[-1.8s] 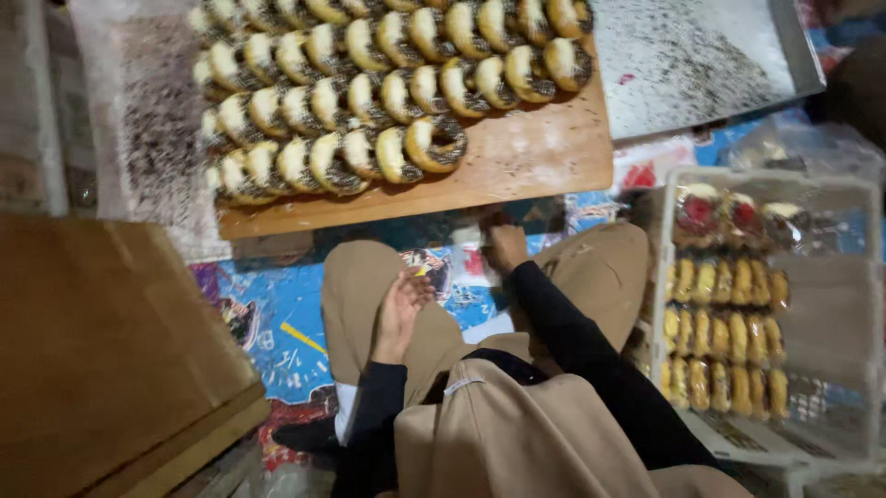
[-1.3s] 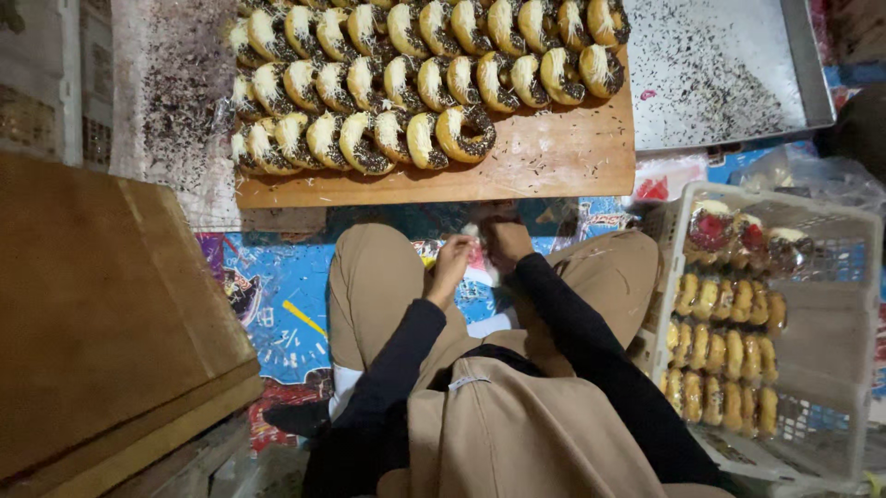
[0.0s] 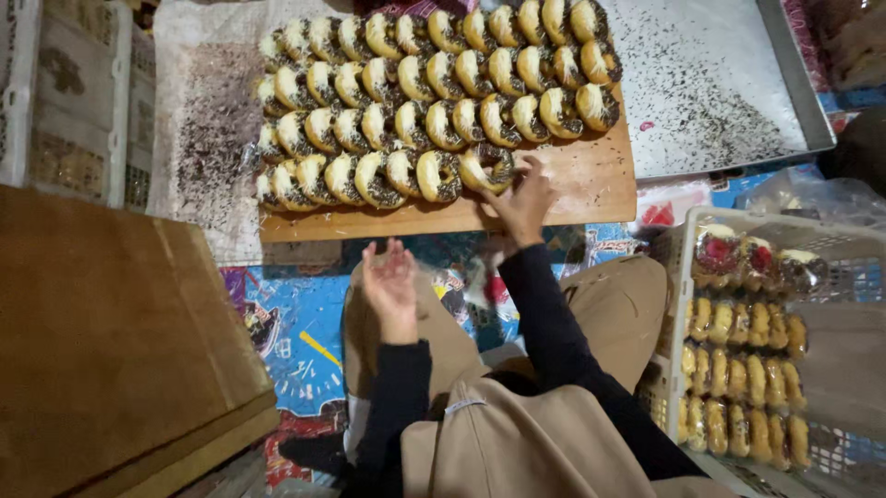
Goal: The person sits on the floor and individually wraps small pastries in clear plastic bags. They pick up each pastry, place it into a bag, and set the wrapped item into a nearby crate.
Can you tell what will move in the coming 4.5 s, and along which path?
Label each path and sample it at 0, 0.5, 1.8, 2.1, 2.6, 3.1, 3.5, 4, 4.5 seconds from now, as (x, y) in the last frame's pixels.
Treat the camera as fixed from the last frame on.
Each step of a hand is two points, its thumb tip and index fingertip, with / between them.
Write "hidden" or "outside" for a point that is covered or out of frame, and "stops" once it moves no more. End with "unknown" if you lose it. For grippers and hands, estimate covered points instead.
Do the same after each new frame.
chocolate and cheese donut: (486, 167) (513, 170) (486, 271) (542, 316) (514, 290) (465, 322) (424, 315) (398, 308) (441, 253)
clear plastic bag with red logo: (392, 273) (396, 275) (463, 274) (542, 324) (511, 298) (464, 331) (424, 318) (398, 310) (441, 253)
left hand: (361, 256)/(368, 245) (366, 258)/(383, 253) (469, 277)/(461, 255) (512, 310)/(510, 295) (492, 318)/(495, 304) (441, 291)/(441, 285) (389, 266)/(391, 269) (378, 322)/(375, 331) (434, 255)/(426, 242)
right hand: (478, 187)/(526, 158) (491, 184)/(555, 153) (504, 304)/(498, 252) (557, 284)/(549, 250) (530, 303)/(533, 290) (499, 314)/(488, 299) (441, 264)/(440, 278) (426, 304)/(428, 312) (488, 261)/(492, 261)

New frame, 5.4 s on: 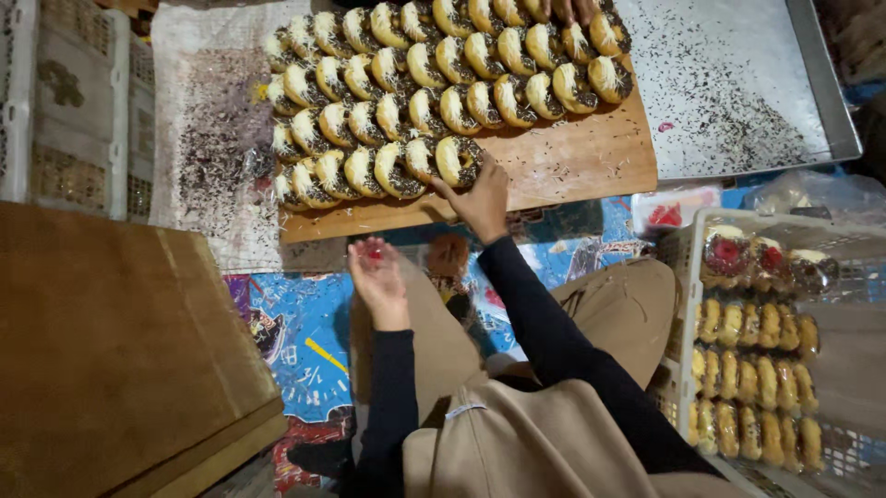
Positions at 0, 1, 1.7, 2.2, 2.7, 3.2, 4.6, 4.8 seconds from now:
chocolate and cheese donut: (446, 255) (446, 255) (446, 255) (446, 255) (446, 255) (446, 255) (631, 284) (783, 277)
chocolate and cheese donut: (458, 162) (486, 278) (489, 262) (558, 286) (466, 302) (429, 325) (648, 293) (776, 294)
clear plastic bag with red logo: (446, 255) (446, 255) (446, 255) (446, 255) (446, 255) (446, 255) (631, 284) (780, 279)
clear plastic bag with red logo: (374, 256) (440, 253) (479, 262) (558, 292) (468, 309) (429, 328) (654, 292) (781, 294)
left hand: (350, 243)/(363, 238) (407, 260)/(426, 233) (475, 273)/(484, 246) (537, 297)/(535, 287) (457, 289)/(454, 287) (408, 326)/(398, 337) (612, 261)/(653, 283) (639, 324)/(668, 302)
right hand: (438, 182)/(479, 157) (490, 299)/(547, 229) (518, 289)/(577, 236) (575, 282)/(577, 248) (562, 273)/(557, 240) (448, 325)/(454, 332) (645, 305)/(666, 255) (792, 285)/(806, 275)

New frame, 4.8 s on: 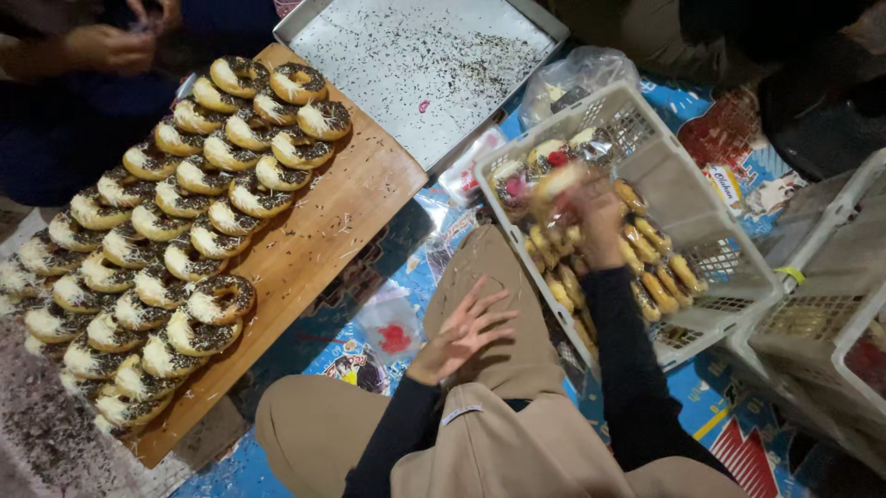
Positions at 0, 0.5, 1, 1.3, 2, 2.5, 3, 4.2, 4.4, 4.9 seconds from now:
chocolate and cheese donut: (556, 188) (600, 136) stops
chocolate and cheese donut: (221, 299) (221, 299) (221, 299) (221, 299) (221, 299) (221, 299) (221, 299) (221, 299) (303, 261) (320, 364)
clear plastic bag with red logo: (556, 191) (600, 138) stops
clear plastic bag with red logo: (392, 331) (392, 331) (392, 331) (392, 331) (392, 331) (393, 335) (397, 348) (289, 435) (298, 420) (300, 373)
left hand: (459, 329)/(485, 279) (280, 401)/(309, 368) (263, 428)/(285, 396) (297, 417)/(310, 394) (536, 457)/(537, 451) (421, 383)/(422, 384) (371, 360)/(362, 352) (242, 472)/(242, 443) (252, 461)/(253, 430) (258, 401)/(256, 378)
right hand: (567, 190)/(572, 174) (598, 117)/(608, 94) (613, 122)/(616, 101) (609, 114)/(623, 94) (385, 260)/(395, 261) (375, 327)/(374, 310) (391, 349)/(384, 345) (321, 281)/(300, 207) (304, 296)/(312, 220) (324, 382)/(305, 300)

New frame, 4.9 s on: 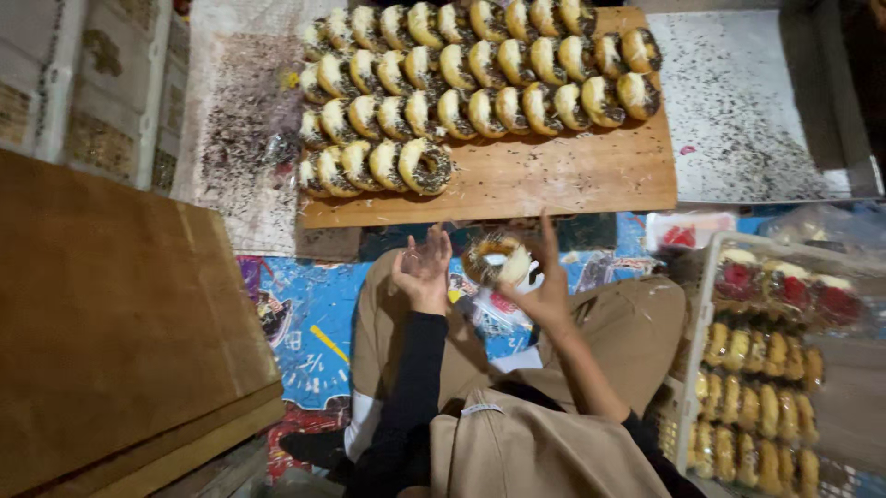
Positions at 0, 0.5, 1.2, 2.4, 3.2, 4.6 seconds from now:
chocolate and cheese donut: (498, 263) (473, 262) (527, 319) (427, 303) (464, 256) (465, 258)
clear plastic bag with red logo: (426, 255) (457, 252) (525, 324) (426, 304) (463, 256) (465, 258)
clear plastic bag with red logo: (503, 302) (503, 302) (503, 302) (503, 302) (511, 285) (377, 269)
left hand: (398, 246)/(408, 229) (444, 259)/(449, 215) (525, 288)/(523, 277) (407, 304)/(401, 312) (516, 261)/(495, 233) (348, 265)/(367, 260)
right hand: (495, 278)/(547, 208) (484, 288)/(541, 232) (547, 307)/(547, 252) (450, 292)/(454, 307) (511, 273)/(512, 271) (515, 199)/(562, 156)

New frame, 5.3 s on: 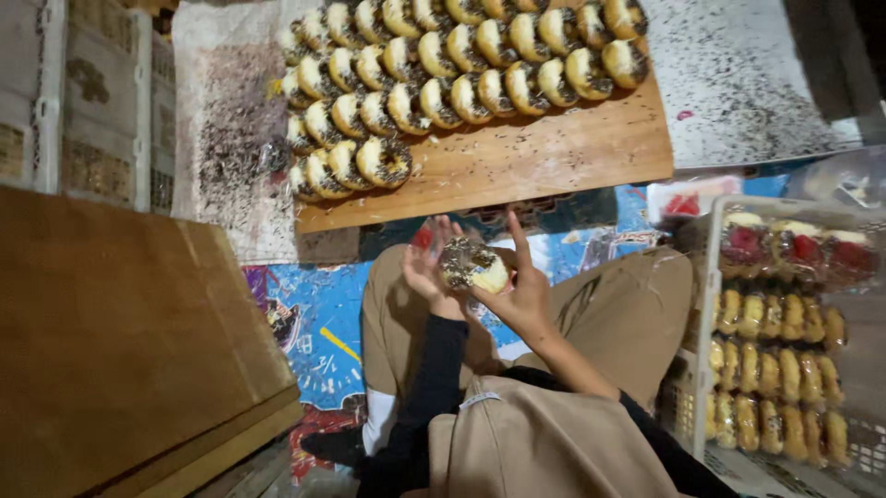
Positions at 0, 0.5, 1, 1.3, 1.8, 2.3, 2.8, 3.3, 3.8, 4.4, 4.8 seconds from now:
chocolate and cheese donut: (473, 266) (447, 238) (492, 249) (557, 278) (509, 259) (434, 259) (429, 300) (437, 325) (424, 305) (441, 317) (433, 319)
clear plastic bag with red logo: (426, 242) (434, 238) (477, 254) (566, 292) (516, 270) (435, 270) (429, 303) (438, 327) (422, 312) (439, 320) (432, 325)
left hand: (402, 243)/(428, 215) (437, 249)/(449, 210) (474, 257)/(455, 235) (548, 274)/(540, 260) (507, 286)/(505, 272) (408, 216)/(404, 225) (404, 292)/(404, 292) (398, 281)/(399, 285) (394, 268)/(395, 269) (418, 275)/(419, 273) (408, 273)/(409, 273)
right hand: (469, 287)/(516, 214) (477, 268)/(507, 207) (510, 283)/(508, 222) (576, 251)/(593, 200) (551, 262)/(549, 245) (454, 218)/(458, 228) (447, 301)/(447, 272) (453, 272)/(451, 280) (440, 254)/(423, 249) (451, 267)/(448, 268) (531, 262)/(533, 233)

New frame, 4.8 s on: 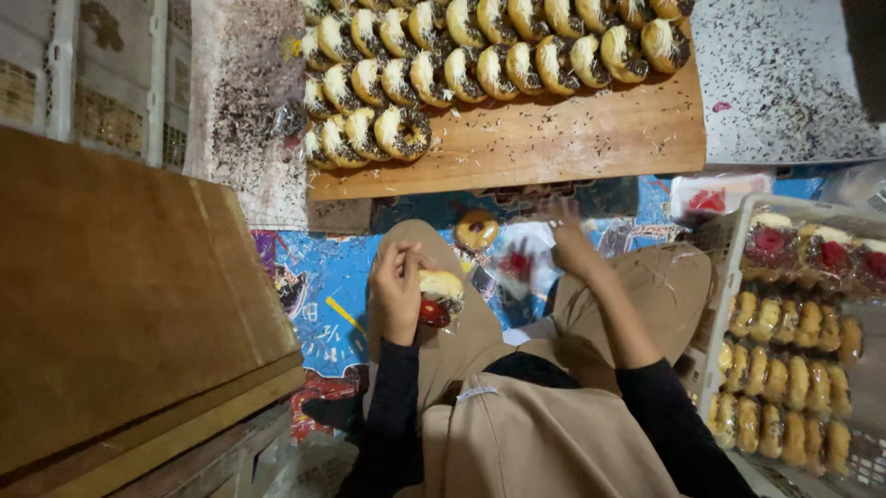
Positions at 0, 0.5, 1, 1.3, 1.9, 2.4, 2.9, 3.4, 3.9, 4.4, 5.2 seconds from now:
chocolate and cheese donut: (438, 297) (435, 289) (420, 287) (434, 248) (479, 224) (461, 224) (461, 224) (461, 224) hidden hidden hidden
chocolate and cheese donut: (403, 133) (403, 133) (403, 133) (403, 133) (403, 133) (403, 133) (437, 148) (460, 159) (464, 238) (498, 234) (460, 233)
clear plastic bag with red logo: (436, 303) (433, 292) (420, 290) (434, 250) (479, 224) (461, 224) (461, 224) (461, 224) hidden hidden hidden
clear plastic bag with red logo: (519, 263) (519, 263) (519, 263) (519, 263) (527, 254) (438, 214) (354, 255) (390, 245) (402, 236) (434, 219) (415, 214)
left hand: (415, 249)/(416, 249) (404, 240)/(405, 248) (400, 300)/(396, 308) (415, 251)/(410, 254) (506, 234)/(495, 205) (416, 210)/(426, 190) (321, 250)/(334, 241) (348, 243)/(365, 226) (367, 227)/(381, 212) (406, 221)/(413, 193) (418, 232)/(429, 174)
right hand: (541, 247)/(546, 218) (448, 235)/(452, 250) (443, 287)/(447, 301) (502, 254)/(511, 250) (535, 246)/(541, 246) (449, 249)/(453, 199) (441, 171)/(463, 98) (441, 182)/(502, 135) (460, 253)/(506, 179) (492, 257)/(528, 185) (462, 259)/(516, 197)

